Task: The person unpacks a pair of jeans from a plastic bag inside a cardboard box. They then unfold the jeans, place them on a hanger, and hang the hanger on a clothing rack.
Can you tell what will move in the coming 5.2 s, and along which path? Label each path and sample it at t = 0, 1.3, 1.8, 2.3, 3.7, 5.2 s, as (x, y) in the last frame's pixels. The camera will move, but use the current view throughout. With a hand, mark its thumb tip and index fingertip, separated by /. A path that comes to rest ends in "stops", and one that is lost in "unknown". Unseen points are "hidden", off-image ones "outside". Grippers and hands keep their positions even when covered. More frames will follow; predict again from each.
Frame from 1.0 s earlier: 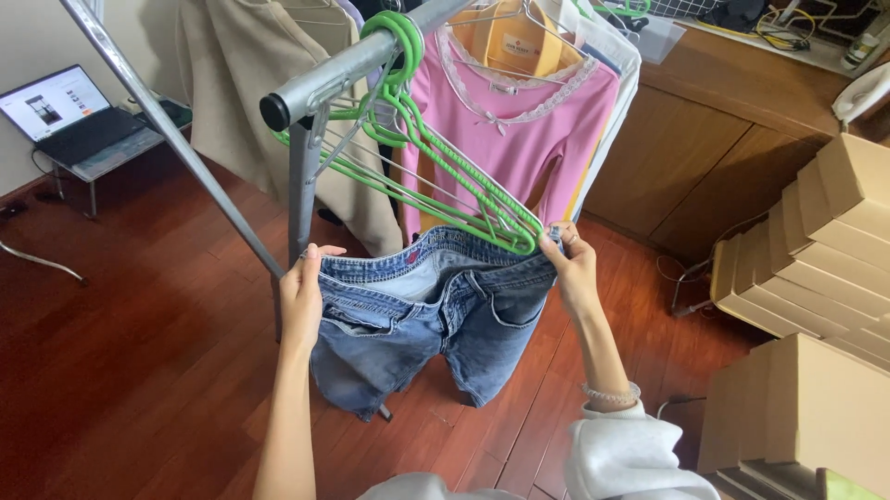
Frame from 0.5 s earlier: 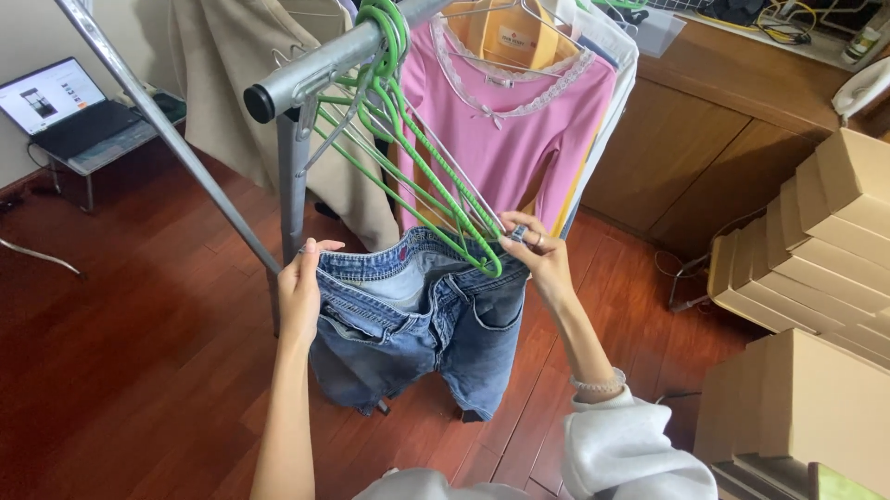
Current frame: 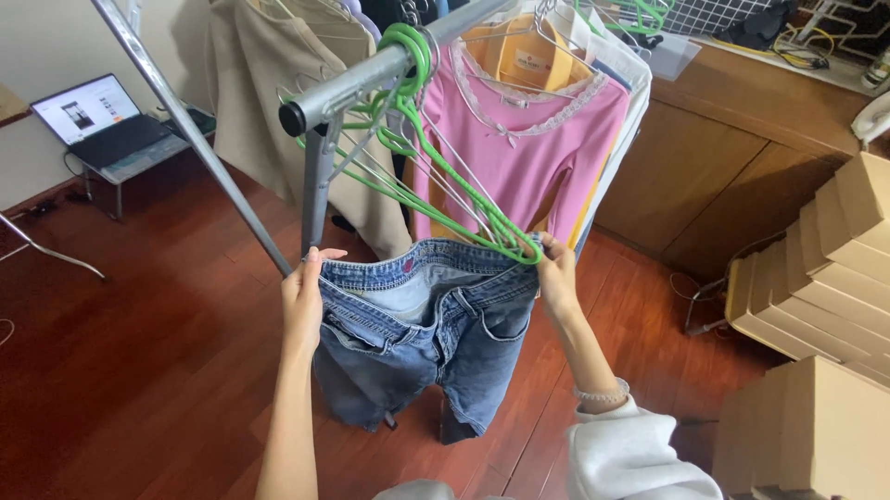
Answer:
blue denim jeans: (424, 331) (588, 382) (702, 491) outside outside outside
silver wire hanger: (466, 174) (701, 227) outside (813, 439) (738, 416) (824, 436)
left hand: (310, 251)/(341, 252) (512, 267)/(529, 276) (622, 304)/(619, 308) (685, 352)/(650, 354) (690, 361)/(660, 370) (641, 319)/(641, 309)
right hand: (515, 243)/(519, 240) (779, 358)/(757, 367) outside outside outside outside

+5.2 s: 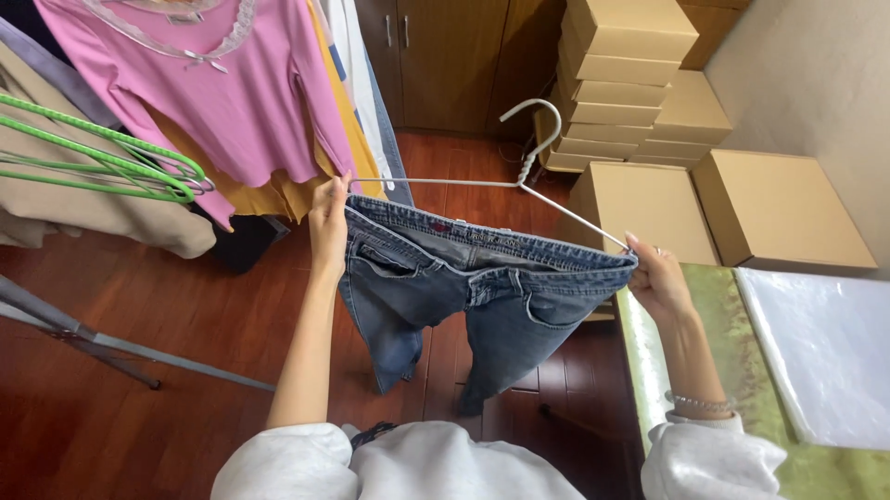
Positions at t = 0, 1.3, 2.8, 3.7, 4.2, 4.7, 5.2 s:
blue denim jeans: (466, 294) (454, 218) (317, 107) (259, 66) (247, 61) (239, 57) (238, 49)
silver wire hanger: (508, 206) (466, 96) (266, 21) outside outside outside outside
left hand: (339, 178)/(350, 170) (320, 82)/(324, 98) (117, 64)/(131, 88) (13, 2)/(24, 31) (1, 1)/(6, 19) outside outside/(125, 4)
right hand: (626, 236)/(653, 268) (598, 85)/(614, 118) outside outside outside outside outside

